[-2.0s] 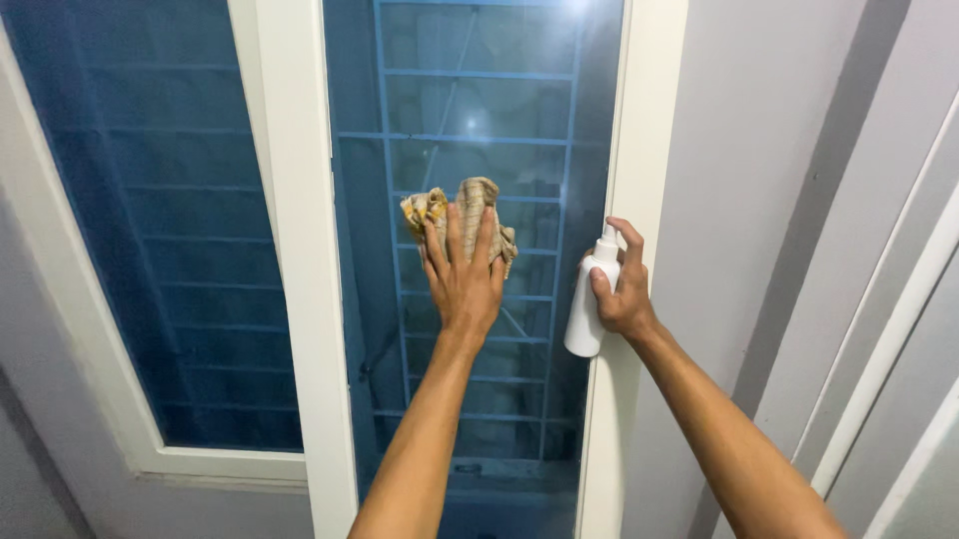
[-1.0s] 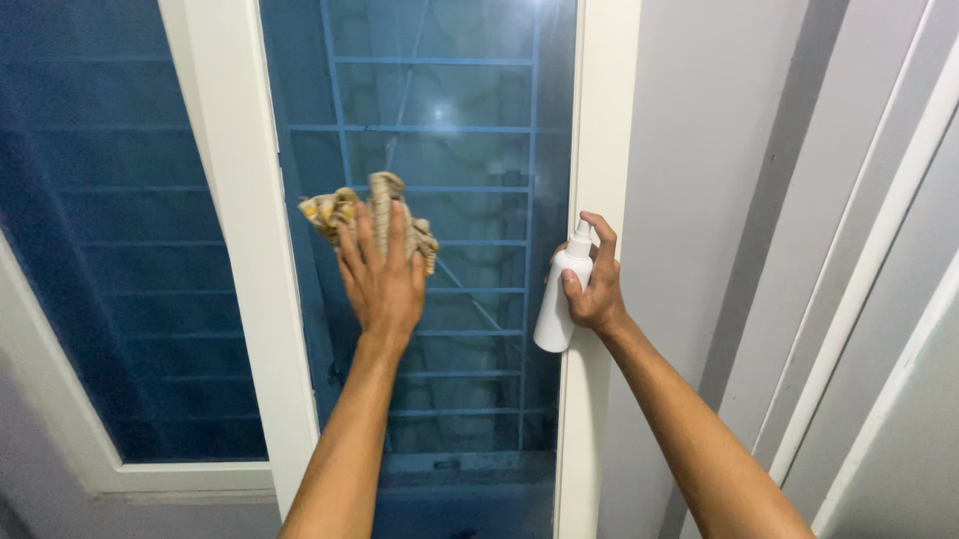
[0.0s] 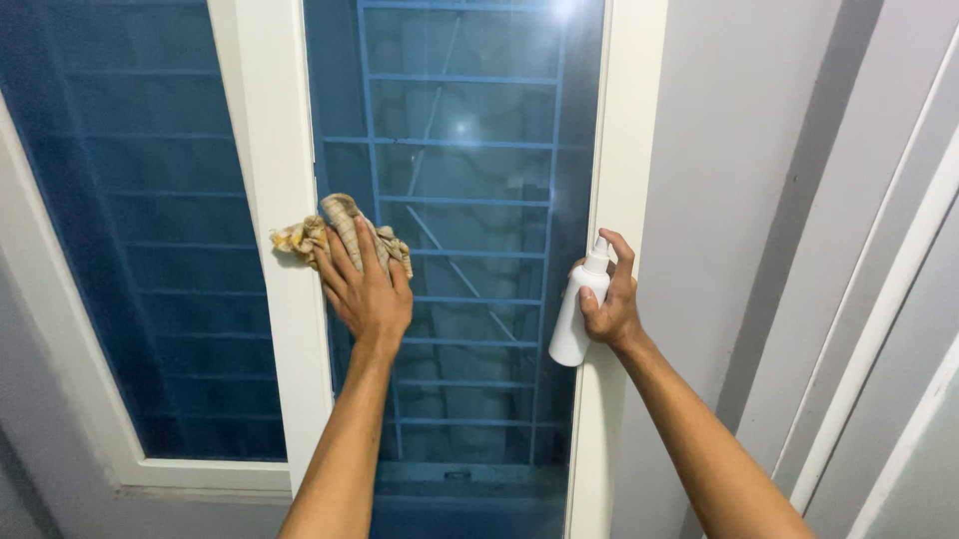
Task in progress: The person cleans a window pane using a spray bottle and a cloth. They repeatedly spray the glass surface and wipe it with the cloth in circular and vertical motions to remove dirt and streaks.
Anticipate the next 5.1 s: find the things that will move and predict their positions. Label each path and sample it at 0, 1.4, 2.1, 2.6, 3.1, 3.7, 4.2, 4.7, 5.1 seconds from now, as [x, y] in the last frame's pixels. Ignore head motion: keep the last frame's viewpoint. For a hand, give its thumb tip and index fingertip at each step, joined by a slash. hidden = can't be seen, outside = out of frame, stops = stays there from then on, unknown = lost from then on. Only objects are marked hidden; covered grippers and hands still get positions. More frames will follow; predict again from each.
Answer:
beige and yellow striped cloth: [345, 240] [384, 233] [440, 234] [468, 226] [370, 228] [491, 218] [394, 220] [376, 218] [490, 217]
left hand: [398, 261]/[361, 216] [429, 268]/[406, 219] [473, 276]/[465, 225] [508, 268]/[497, 215] [419, 256]/[390, 209] [510, 258]/[517, 211] [444, 254]/[420, 205] [430, 247]/[404, 200] [527, 258]/[518, 208]

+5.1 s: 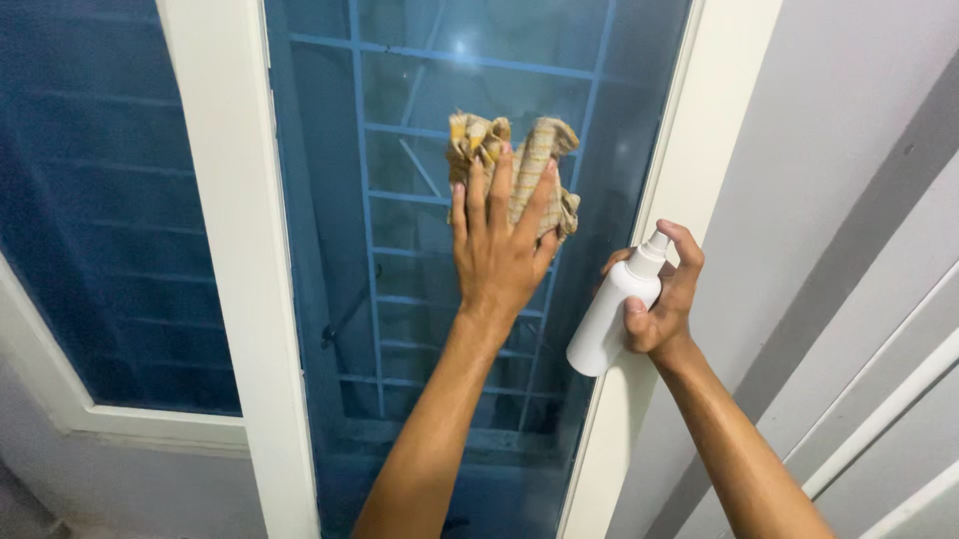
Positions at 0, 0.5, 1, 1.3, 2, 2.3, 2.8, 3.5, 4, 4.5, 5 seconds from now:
beige and yellow striped cloth: [512, 172] [465, 165] [359, 157] [548, 211] [497, 202] [330, 168] [560, 206] [544, 183] [311, 152] [612, 162] [319, 144]
left hand: [553, 229]/[553, 164] [523, 222]/[514, 158] [431, 202]/[399, 135] [567, 273]/[588, 212] [527, 261]/[530, 197] [405, 214]/[375, 145] [575, 263]/[593, 203] [585, 247]/[593, 185] [378, 194]/[345, 125] [620, 233]/[646, 177] [394, 173]/[333, 118]

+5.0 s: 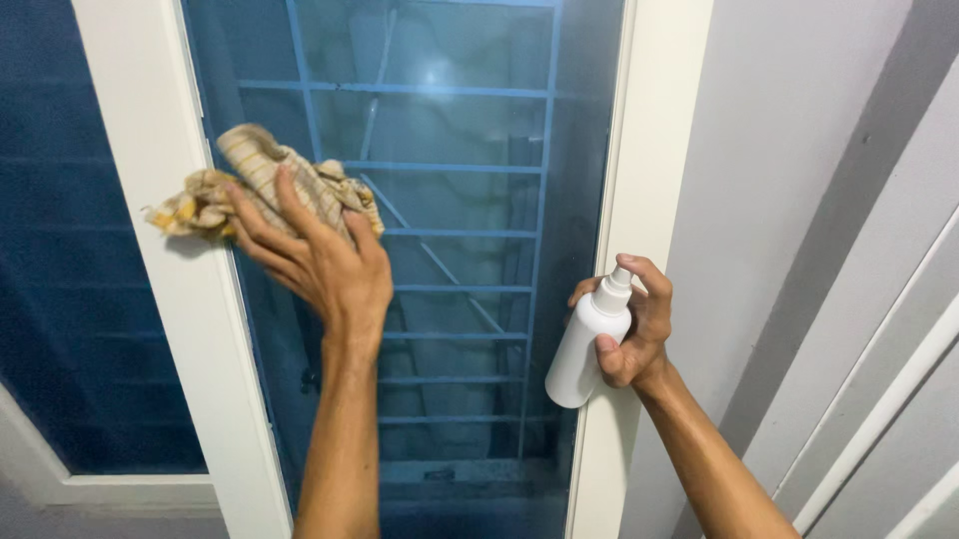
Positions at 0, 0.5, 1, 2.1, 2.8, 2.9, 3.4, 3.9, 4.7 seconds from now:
beige and yellow striped cloth: [267, 192] [470, 197] [379, 182] [552, 223] [554, 247] [516, 221] [440, 197] [249, 188] [401, 184]
left hand: [351, 213]/[279, 165] [510, 264]/[501, 192] [455, 236]/[416, 171] [580, 283]/[588, 227] [564, 315]/[589, 270] [535, 297]/[550, 240] [496, 258]/[482, 192] [321, 221]/[279, 161] [456, 235]/[434, 175]

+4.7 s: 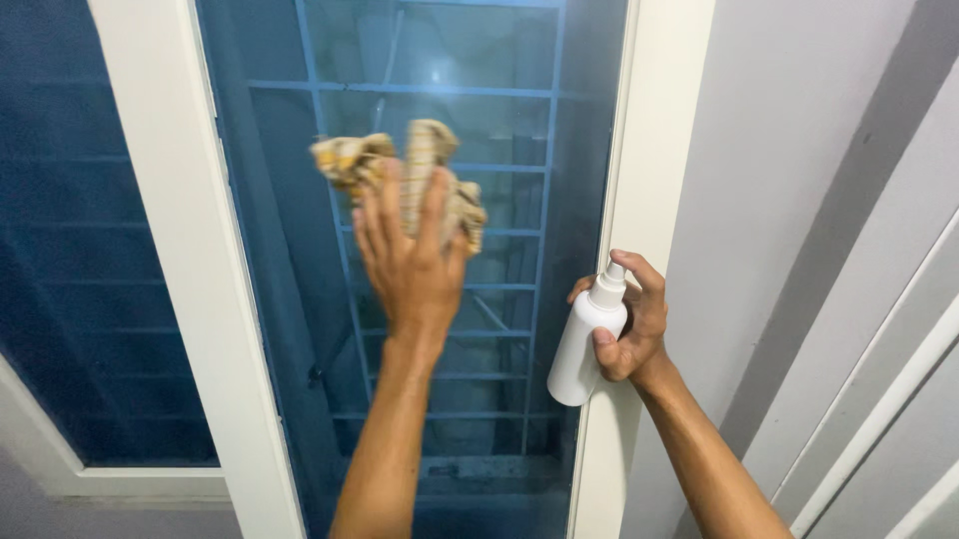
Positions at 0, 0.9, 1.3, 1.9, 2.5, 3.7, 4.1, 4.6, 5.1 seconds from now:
beige and yellow striped cloth: [405, 183] [428, 197] [319, 210] [344, 219] [521, 262] [467, 257] [320, 240] [391, 237] [469, 267]
white spray bottle: [587, 340] [585, 337] [585, 334] [597, 333] [589, 331] [601, 383] [596, 385] [584, 373] [576, 371]
left hand: [459, 234]/[438, 174] [474, 252]/[461, 191] [395, 245]/[354, 191] [394, 266]/[381, 208] [534, 323]/[549, 266] [495, 310]/[494, 258] [388, 281]/[360, 223] [433, 287]/[420, 230] [498, 325]/[498, 275]
right hand: [595, 320]/[618, 251] [596, 320]/[619, 248] [594, 316]/[619, 246] [610, 309]/[648, 239] [604, 306]/[643, 241] [633, 354]/[668, 302] [623, 368]/[657, 316] [589, 353]/[619, 296] [586, 356]/[608, 294]

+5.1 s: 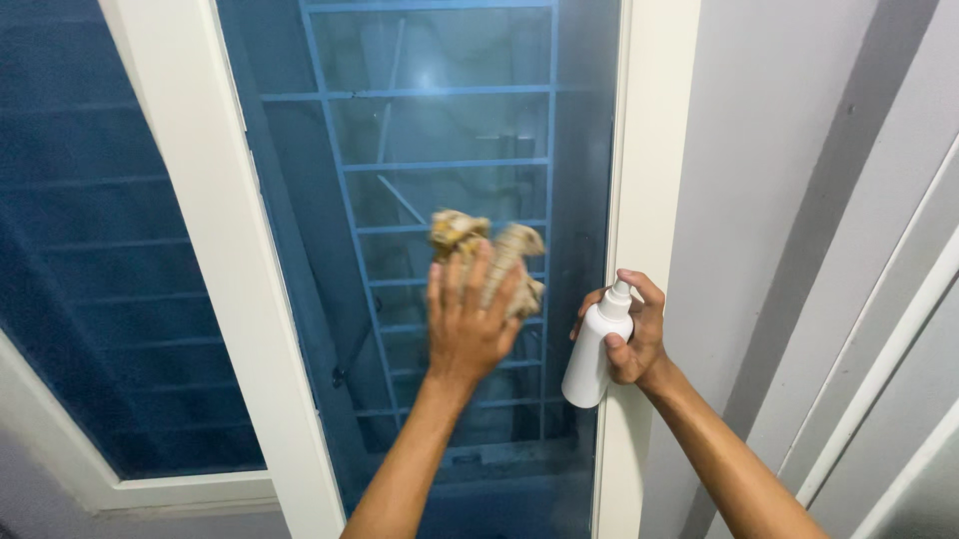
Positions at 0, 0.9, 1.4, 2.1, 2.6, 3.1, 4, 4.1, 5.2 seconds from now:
beige and yellow striped cloth: [489, 260] [557, 270] [298, 234] [393, 222] [513, 217] [296, 231] [295, 225] [345, 211] [554, 218]
left hand: [519, 314]/[517, 266] [568, 326]/[579, 279] [360, 266]/[324, 214] [435, 265]/[413, 213] [539, 277]/[540, 222] [362, 246]/[314, 205] [359, 251]/[305, 211] [418, 247]/[375, 201] [559, 274]/[565, 209]

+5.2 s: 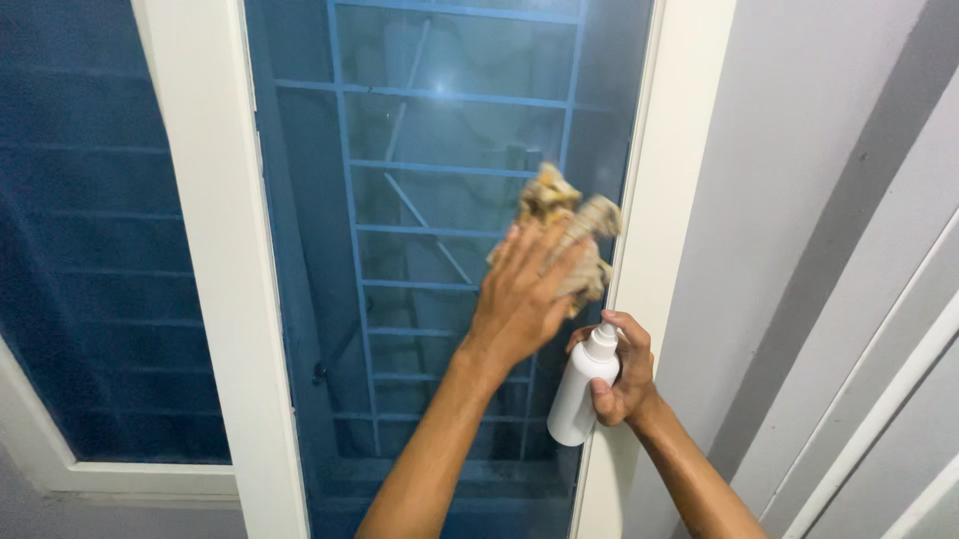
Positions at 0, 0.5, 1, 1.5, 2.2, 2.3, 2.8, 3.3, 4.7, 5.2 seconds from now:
beige and yellow striped cloth: [562, 235] [296, 198] [582, 222] [293, 209] [381, 202] [294, 207] [580, 264] [295, 221] [583, 280] [313, 217]
left hand: [561, 292]/[574, 227] [365, 226]/[312, 175] [600, 284]/[606, 225] [360, 229]/[308, 184] [431, 250]/[410, 193] [366, 242]/[328, 191] [582, 322]/[606, 288] [352, 251]/[315, 205] [574, 336]/[591, 291] [369, 245]/[334, 198]
right hand: [592, 373]/[611, 310] [588, 377]/[601, 315] [589, 378]/[605, 314] [583, 377]/[596, 315] [587, 376]/[600, 316] [587, 374]/[599, 314] [589, 370]/[606, 309] [586, 370]/[600, 310] [616, 362]/[647, 305] [605, 361]/[632, 308]

